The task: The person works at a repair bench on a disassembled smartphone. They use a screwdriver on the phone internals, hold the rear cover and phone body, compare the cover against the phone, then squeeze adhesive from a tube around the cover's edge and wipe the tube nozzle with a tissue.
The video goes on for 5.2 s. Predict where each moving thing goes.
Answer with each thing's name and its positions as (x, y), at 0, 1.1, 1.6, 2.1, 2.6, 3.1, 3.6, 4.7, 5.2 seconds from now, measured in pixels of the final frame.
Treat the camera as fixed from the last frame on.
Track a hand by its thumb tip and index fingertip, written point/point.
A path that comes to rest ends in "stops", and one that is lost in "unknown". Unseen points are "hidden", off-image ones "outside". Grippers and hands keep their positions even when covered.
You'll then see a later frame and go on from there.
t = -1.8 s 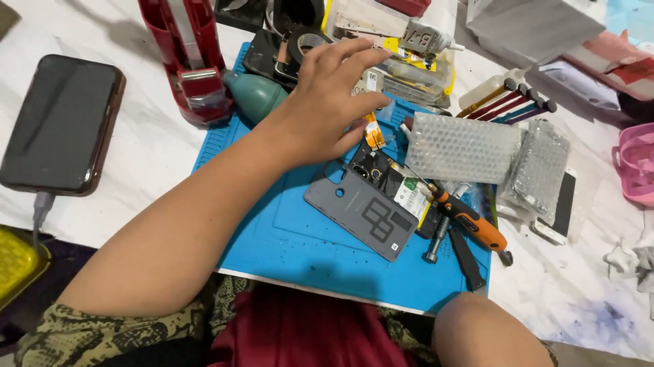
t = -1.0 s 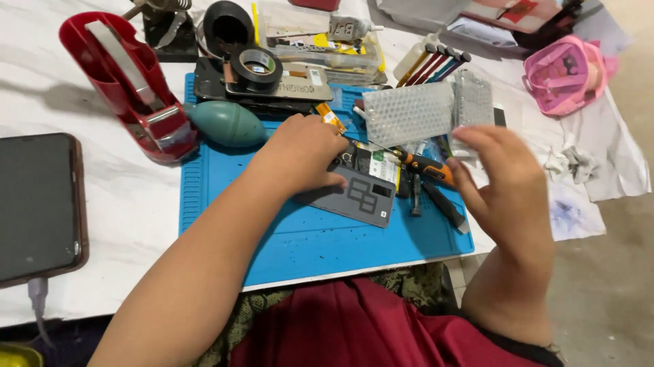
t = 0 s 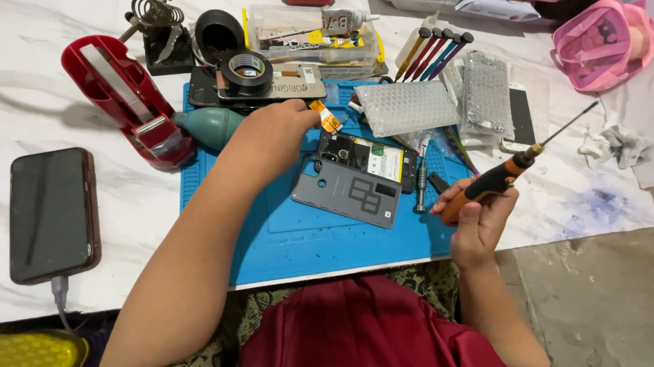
dark grey phone rear cover: (345, 193) (361, 188) (366, 184) (398, 149) (324, 93) (342, 123) (324, 119) (304, 112) (308, 118)
orange and black rotary tool: (490, 183) (452, 185) (446, 177) (494, 177) (451, 163) (464, 158) (427, 171) (426, 169) (419, 168)
left hand: (301, 132)/(313, 129) (332, 147)/(332, 147) (349, 148)/(338, 155) (380, 204)/(401, 155) (332, 122)/(365, 111) (331, 104)/(367, 133) (315, 97)/(354, 108) (291, 87)/(334, 102) (296, 92)/(340, 100)
right hand: (474, 203)/(477, 178) (440, 208)/(439, 190) (408, 197)/(440, 178) (432, 188)/(467, 180) (427, 203)/(443, 156) (430, 207)/(464, 150) (421, 194)/(439, 163) (421, 188)/(438, 158) (416, 188)/(432, 157)

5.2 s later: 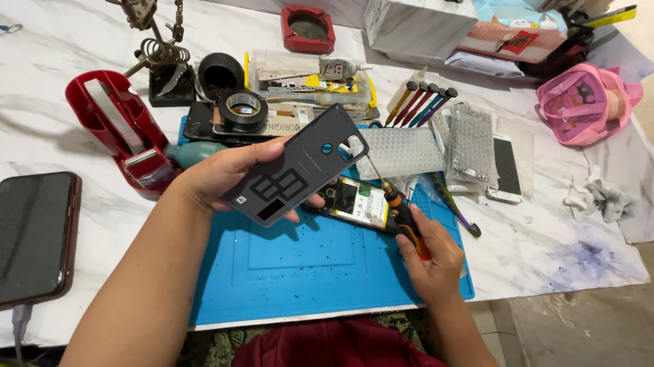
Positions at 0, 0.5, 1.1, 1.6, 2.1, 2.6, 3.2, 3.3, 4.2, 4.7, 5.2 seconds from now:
orange and black rotary tool: (403, 218) (401, 219) (399, 222) (399, 221) (398, 221) (396, 221) (396, 221) (396, 221) (392, 225) (387, 227) (396, 223)
right hand: (400, 237)/(416, 208) (399, 237)/(413, 209) (397, 239)/(409, 211) (397, 239)/(410, 211) (396, 239)/(409, 210) (395, 240)/(408, 211) (395, 240)/(406, 211) (395, 240)/(406, 212) (392, 242)/(403, 215) (388, 243)/(399, 217) (394, 241)/(406, 214)

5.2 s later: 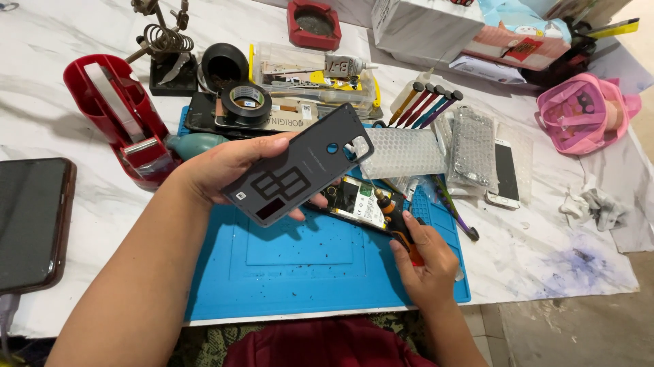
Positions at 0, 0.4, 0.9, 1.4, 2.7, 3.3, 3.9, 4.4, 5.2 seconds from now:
dark grey phone rear cover: (297, 165) (302, 169) (310, 180) (311, 179) (313, 192) (312, 185) (319, 191) stops
orange and black rotary tool: (398, 224) (403, 220) (401, 220) (403, 221) (398, 222) (404, 219) (391, 221) (384, 223) (381, 224)
left hand: (287, 142)/(334, 147) (293, 148)/(338, 152) (302, 155)/(341, 178) (302, 154)/(341, 177) (313, 169)/(342, 193) (308, 163)/(343, 178) (311, 152)/(347, 186) (315, 152)/(346, 189) (318, 159)/(342, 194)
right hand: (395, 242)/(409, 216) (399, 242)/(417, 214) (396, 241)/(414, 213) (398, 241)/(416, 212) (395, 240)/(413, 213) (398, 240)/(416, 211) (386, 239)/(401, 217) (383, 241)/(394, 218) (381, 241)/(392, 219)

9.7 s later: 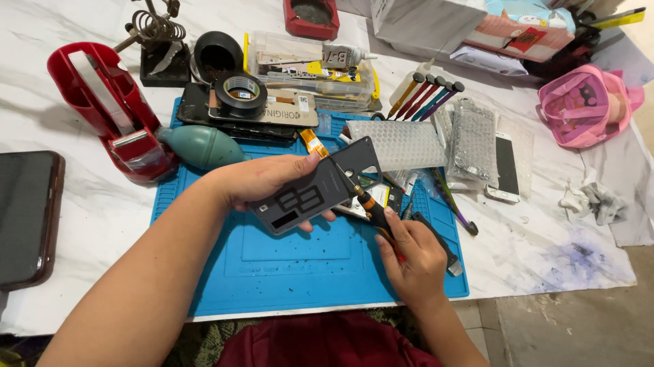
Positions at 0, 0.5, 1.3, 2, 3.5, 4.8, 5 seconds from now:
dark grey phone rear cover: (315, 186) (315, 185) (315, 186) (317, 189) (308, 143) (299, 133) (303, 133)
orange and black rotary tool: (379, 217) (379, 217) (397, 211) (393, 214) (339, 233) (375, 212) (375, 211)
left hand: (317, 157)/(339, 191) (318, 156)/(340, 191) (314, 151)/(342, 186) (314, 150)/(343, 188) (272, 100)/(341, 104) (290, 110)/(337, 116) (300, 122)/(337, 117)
right hand: (380, 236)/(390, 213) (381, 236)/(389, 213) (393, 229)/(410, 201) (388, 235)/(403, 206) (350, 247)/(345, 228) (374, 228)/(385, 206) (374, 229)/(386, 205)

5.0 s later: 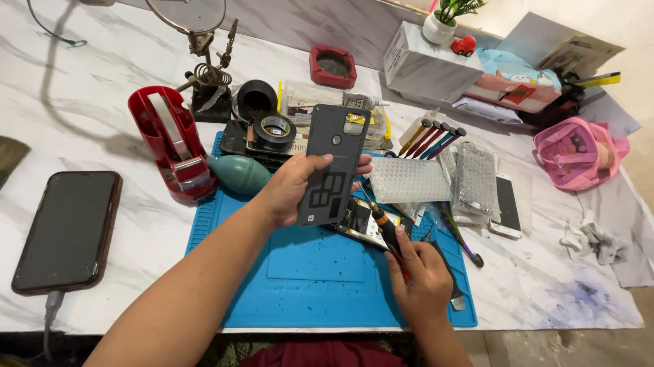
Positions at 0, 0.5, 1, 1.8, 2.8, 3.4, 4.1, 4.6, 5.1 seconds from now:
dark grey phone rear cover: (333, 165) (329, 165) (328, 165) (326, 164) (313, 163) (311, 178) (301, 148) (315, 147) (311, 141)
orange and black rotary tool: (390, 236) (387, 238) (387, 237) (385, 238) (481, 239) (511, 247) (538, 259) (530, 257) (455, 244)
left hand: (333, 156)/(361, 153) (328, 151)/(359, 154) (326, 147)/(357, 152) (324, 145)/(357, 154) (305, 131)/(314, 126) (304, 135)/(312, 134) (294, 127)/(291, 116) (313, 154)/(321, 127) (296, 160)/(305, 113)
right hand: (389, 253)/(401, 230) (388, 256)/(398, 234) (388, 258)/(398, 236) (387, 258)/(396, 235) (462, 280)/(483, 230) (481, 274)/(522, 237) (503, 284)/(554, 252) (494, 279)/(541, 244) (457, 266)/(462, 238)

